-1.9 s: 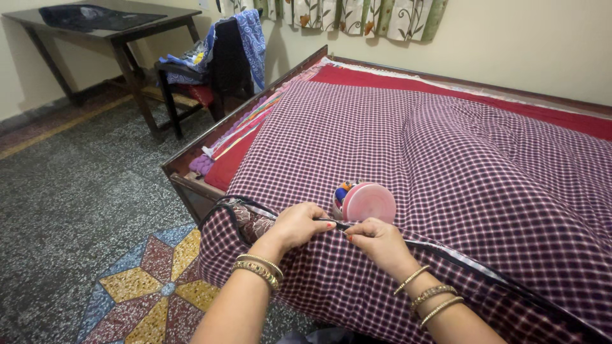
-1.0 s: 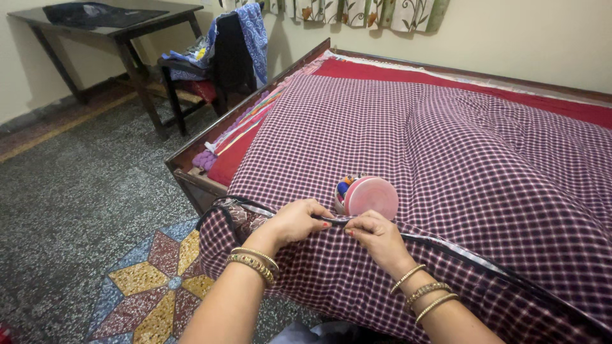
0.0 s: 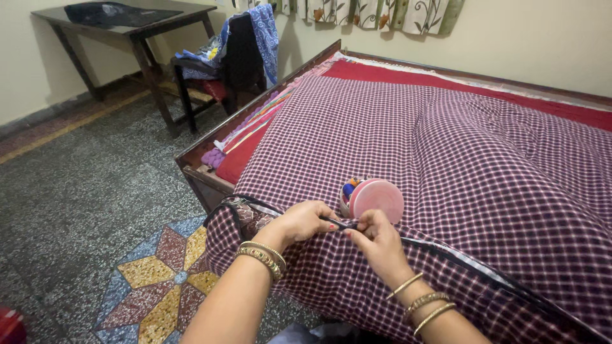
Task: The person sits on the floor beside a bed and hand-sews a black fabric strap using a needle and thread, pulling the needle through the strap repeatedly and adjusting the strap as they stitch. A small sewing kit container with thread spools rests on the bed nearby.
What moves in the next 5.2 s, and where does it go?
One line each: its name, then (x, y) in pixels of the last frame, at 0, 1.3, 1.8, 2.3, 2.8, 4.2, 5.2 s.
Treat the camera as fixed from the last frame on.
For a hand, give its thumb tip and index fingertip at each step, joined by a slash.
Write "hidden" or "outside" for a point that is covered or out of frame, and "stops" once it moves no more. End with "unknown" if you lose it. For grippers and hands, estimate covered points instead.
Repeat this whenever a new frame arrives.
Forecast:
black edging strap of checkered cover: (342, 225) (336, 225) (337, 226) (335, 227) (335, 225) (335, 229) (329, 223)
sewing needle with thread: (350, 226) (344, 232) (343, 233) (340, 232) (341, 231) (341, 234) (325, 229)
left hand: (336, 230)/(336, 227) (326, 234)/(329, 220) (327, 232)/(326, 223) (324, 235)/(326, 226) (323, 230)/(327, 224) (324, 234)/(329, 230) (328, 235)/(330, 231)
right hand: (348, 231)/(358, 222) (353, 241)/(346, 235) (354, 242)/(347, 237) (348, 237)/(342, 233) (349, 237)/(344, 234) (348, 239)/(343, 237) (326, 236)/(326, 230)

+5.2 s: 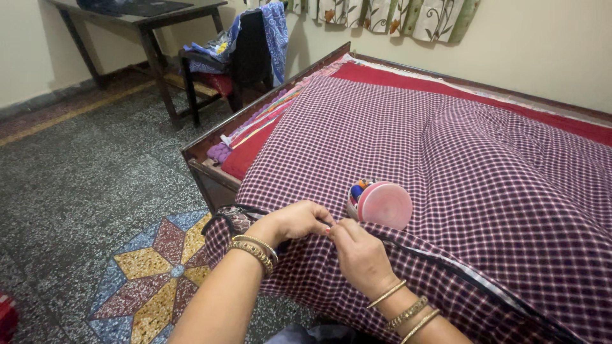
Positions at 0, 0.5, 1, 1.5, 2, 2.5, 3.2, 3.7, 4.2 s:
sewing needle with thread: (331, 229) (389, 284) (351, 236) (338, 230) (340, 311) (338, 270) (336, 232) (342, 256) (335, 290)
left hand: (331, 235)/(333, 231) (331, 226)/(333, 222) (331, 225)/(334, 222) (330, 226)/(334, 223) (329, 227)/(334, 223) stops
right hand: (332, 236)/(332, 230) (396, 288)/(398, 300) (357, 245)/(351, 244) (343, 241)/(344, 242) (343, 311)/(344, 309) unknown

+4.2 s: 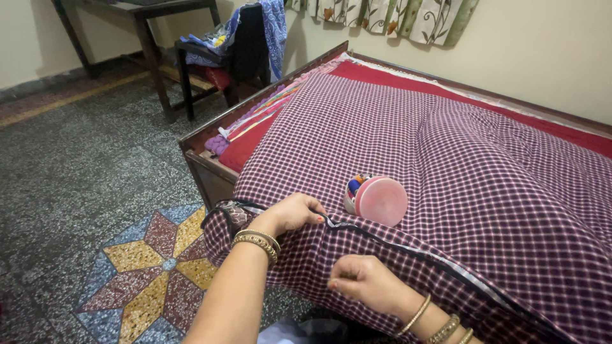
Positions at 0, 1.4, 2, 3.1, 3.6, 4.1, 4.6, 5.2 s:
black edging strap of checkered cover: (334, 226) (324, 220) (326, 218) (323, 219) (321, 223) (321, 225) (321, 226) (314, 219)
sewing needle with thread: (330, 283) (330, 233) (332, 228) (328, 226) (326, 228) (324, 230) (325, 229) (311, 222)
right hand: (333, 280)/(335, 283) (341, 231)/(338, 225) (338, 233)/(333, 231) (335, 229)/(330, 228) (332, 231)/(327, 230) (327, 232)/(326, 231) (328, 232)/(330, 223) (312, 233)/(312, 225)

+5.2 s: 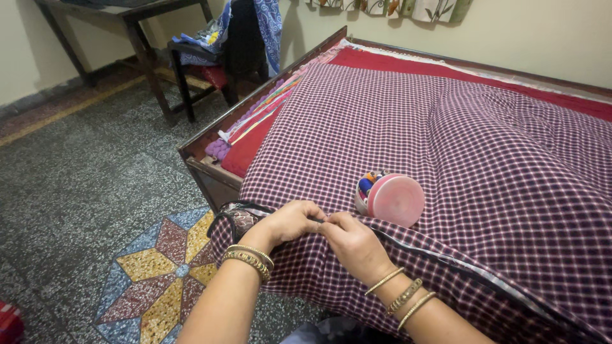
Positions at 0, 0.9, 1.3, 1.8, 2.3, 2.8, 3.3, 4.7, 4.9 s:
black edging strap of checkered cover: (325, 221) (338, 223) (336, 223) (331, 223) (336, 223) (332, 222) (330, 226) (332, 233) (331, 233)
sewing needle with thread: (322, 225) (416, 279) (370, 232) (329, 229) (349, 289) (341, 253) (335, 228) (346, 216) (347, 216)
left hand: (323, 229)/(326, 224) (326, 225)/(329, 221) (325, 225)/(328, 221) (324, 226)/(328, 222) (323, 226)/(328, 221) (321, 225)/(324, 220) (322, 227)/(324, 221) (306, 250)/(313, 240) (313, 246)/(307, 238)
right hand: (324, 236)/(323, 228) (428, 297)/(435, 303) (376, 243)/(370, 242) (326, 248)/(332, 239) (353, 291)/(354, 289) outside (339, 225)/(340, 218) (354, 216)/(348, 214) (354, 216)/(348, 213)

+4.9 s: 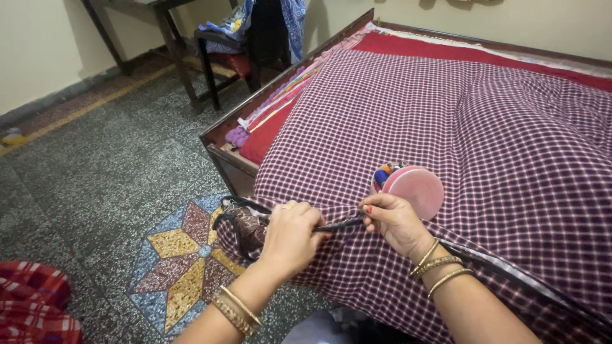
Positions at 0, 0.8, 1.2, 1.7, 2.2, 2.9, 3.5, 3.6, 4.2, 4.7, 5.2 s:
black edging strap of checkered cover: (344, 224) (331, 221) (330, 222) (329, 228) (330, 224) stops
sewing needle with thread: (361, 207) (342, 228) (340, 229) (337, 230) (339, 227) (343, 230) (341, 229) (341, 229) (339, 233) (339, 232) (341, 225)
right hand: (369, 208)/(363, 204) (352, 233)/(343, 229) (352, 234)/(343, 228) (345, 234)/(342, 231) (346, 232)/(343, 229) (349, 232)/(345, 230) (347, 232)/(343, 230) (347, 232)/(343, 229) (345, 238)/(342, 234) (346, 237)/(342, 233) (339, 230)/(344, 222)

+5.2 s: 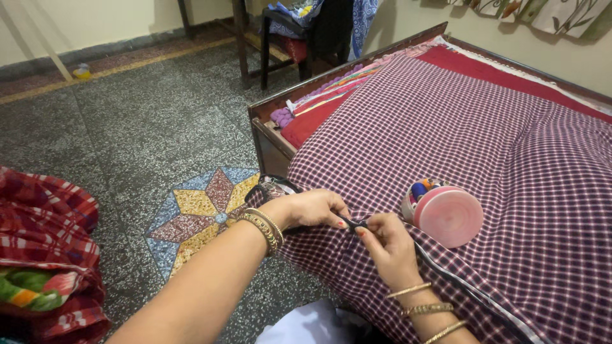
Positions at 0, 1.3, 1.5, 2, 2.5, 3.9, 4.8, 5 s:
black edging strap of checkered cover: (353, 224) (358, 219) (351, 222) (354, 221) (357, 218) (339, 225) stops
sewing needle with thread: (361, 226) (360, 235) (349, 227) (355, 226) hidden (346, 235) (346, 230) (343, 230)
left hand: (343, 228)/(347, 227) (345, 220)/(348, 216) (344, 221)/(348, 216) (347, 222)/(350, 218) (343, 219)/(347, 214) (329, 232)/(327, 223) stops
right hand: (359, 231)/(366, 225) (364, 244)/(360, 240) (337, 238)/(351, 234) (352, 234)/(357, 237) outside (355, 241)/(348, 236) (350, 235)/(347, 232) (349, 234)/(345, 231)

